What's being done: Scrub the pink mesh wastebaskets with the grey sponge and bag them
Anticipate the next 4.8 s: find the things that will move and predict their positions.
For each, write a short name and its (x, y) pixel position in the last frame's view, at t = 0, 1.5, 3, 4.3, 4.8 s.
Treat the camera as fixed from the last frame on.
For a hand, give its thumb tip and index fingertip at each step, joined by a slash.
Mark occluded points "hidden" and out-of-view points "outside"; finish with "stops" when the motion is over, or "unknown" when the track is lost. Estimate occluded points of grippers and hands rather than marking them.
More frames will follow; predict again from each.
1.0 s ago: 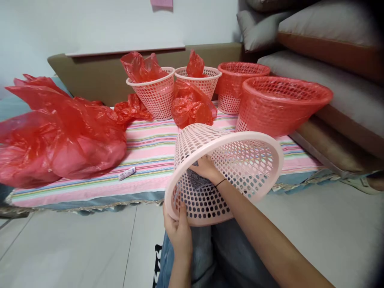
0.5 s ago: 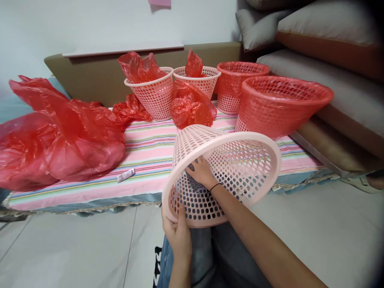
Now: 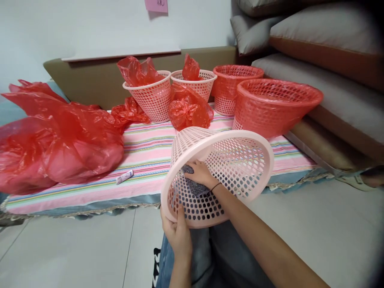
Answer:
grey sponge cloth: (195, 182) (211, 225) (207, 222) (221, 194) (220, 196)
left hand: (179, 201)/(165, 193) (180, 202)/(166, 194) (180, 201)/(166, 194) (181, 203)/(157, 196) (208, 211)/(208, 209)
right hand: (185, 174)/(185, 164) (185, 197)/(191, 192) (200, 196)/(194, 189) (235, 198)/(233, 191) unknown

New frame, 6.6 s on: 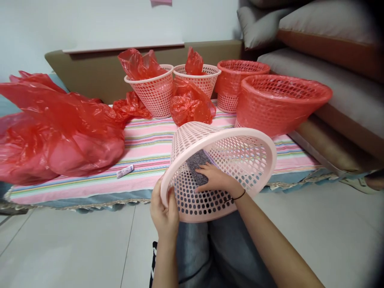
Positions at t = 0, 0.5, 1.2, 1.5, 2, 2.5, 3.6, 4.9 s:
pink mesh wastebasket: (215, 168) (216, 167) (216, 167) (216, 168) (215, 167) (216, 168) (218, 171) (225, 171)
grey sponge cloth: (200, 168) (205, 168) (204, 172) (204, 200) (199, 172) (200, 178) (198, 174) (200, 174)
left hand: (172, 188)/(163, 177) (177, 188)/(170, 174) (177, 188)/(171, 174) (176, 188)/(170, 175) (175, 190)/(169, 177) (177, 191)/(167, 179) (177, 196)/(166, 185) (196, 170)/(200, 143)
right hand: (195, 183)/(194, 169) (192, 166)/(196, 156) (197, 167)/(195, 160) (199, 188)/(192, 177) (189, 162)/(188, 153) (191, 173)/(189, 164) (190, 163)/(187, 154) (192, 162)/(190, 153)

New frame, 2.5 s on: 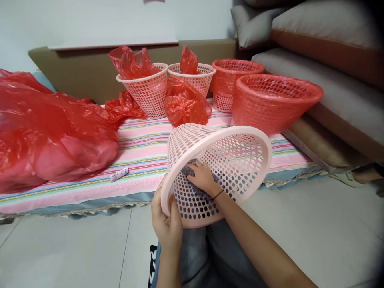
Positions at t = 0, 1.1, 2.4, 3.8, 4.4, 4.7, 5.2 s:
pink mesh wastebasket: (212, 170) (215, 172) (222, 172) (217, 169) (216, 175) stops
grey sponge cloth: (197, 179) (195, 175) (197, 175) (206, 240) (192, 179) (200, 204) (211, 247)
left hand: (173, 195)/(163, 183) (173, 200)/(162, 190) (192, 174)/(196, 147) (161, 202)/(158, 189) (166, 201)/(167, 185) (167, 201)/(167, 185) (161, 199)/(162, 186)
right hand: (188, 174)/(186, 165) (186, 164)/(184, 155) (189, 164)/(186, 154) (214, 248)/(195, 224) (183, 169)/(181, 163) (195, 195)/(187, 184) (225, 258)/(200, 236)

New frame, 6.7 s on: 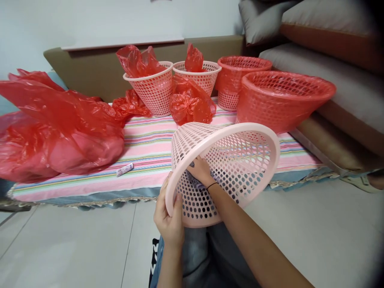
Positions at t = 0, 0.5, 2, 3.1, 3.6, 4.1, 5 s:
grey sponge cloth: (198, 176) (202, 201) (204, 173) (217, 233) (207, 173) (197, 177) (226, 199)
left hand: (178, 193)/(170, 180) (175, 194)/(168, 182) (185, 194)/(167, 179) (179, 195)/(169, 184) (178, 193)/(170, 179) (178, 192)/(169, 180) (178, 184)/(176, 165)
right hand: (186, 164)/(187, 158) (196, 193)/(189, 181) (193, 163)/(193, 155) (213, 226)/(201, 204) (201, 162)/(198, 152) (189, 171)/(189, 163) (221, 184)/(213, 169)

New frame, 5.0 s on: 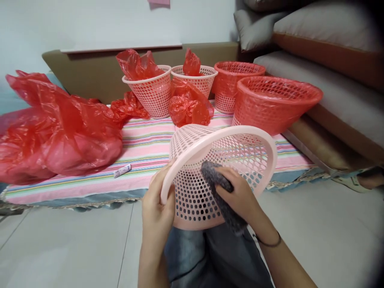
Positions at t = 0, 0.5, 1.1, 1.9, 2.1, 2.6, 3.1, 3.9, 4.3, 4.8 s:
pink mesh wastebasket: (215, 170) (219, 169) (217, 162) (213, 162) (212, 165) (213, 169) (213, 165) (214, 167) stops
grey sponge cloth: (222, 198) (203, 177) (199, 173) (212, 233) (218, 238) (198, 173) (196, 177) (202, 199) (206, 207) (225, 200)
left hand: (175, 182)/(174, 164) (191, 181)/(173, 150) (183, 193)/(166, 186) (175, 191)/(160, 180) (170, 188)/(158, 174) (173, 189)/(165, 173) (173, 185)/(167, 170) (173, 188)/(164, 176) (171, 191)/(152, 180) (175, 210)/(161, 204)
right hand: (217, 183)/(209, 168) (189, 165)/(191, 156) (189, 163)/(188, 156) (217, 240)/(196, 217) (218, 237)/(201, 216) (187, 159)/(185, 155) (188, 163)/(184, 158) (198, 193)/(190, 182) (203, 243)/(200, 206) (238, 200)/(233, 192)

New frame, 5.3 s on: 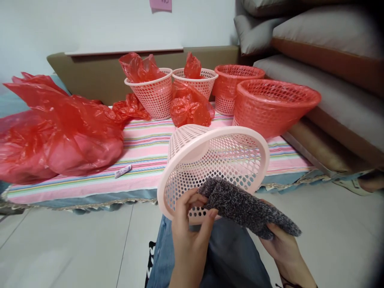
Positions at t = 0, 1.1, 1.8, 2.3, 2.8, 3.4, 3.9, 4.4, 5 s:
grey sponge cloth: (246, 208) (223, 200) (238, 201) (232, 204) (237, 213) (233, 203) (236, 204) (246, 208) (226, 201)
left hand: (209, 207)/(196, 191) (202, 203)/(197, 186) (207, 198)/(201, 199) (202, 197)/(196, 202) (213, 210)/(218, 197) (215, 215)/(198, 181) (208, 214)/(210, 196) (207, 210)/(202, 195) (220, 206)/(210, 200)
right hand: (267, 217)/(252, 200) (254, 211)/(255, 185) (258, 213)/(263, 199) (254, 209)/(252, 185) (258, 206)/(262, 185) (250, 225)/(248, 191) (255, 209)/(249, 201) (270, 204)/(266, 196) (247, 204)/(242, 195)

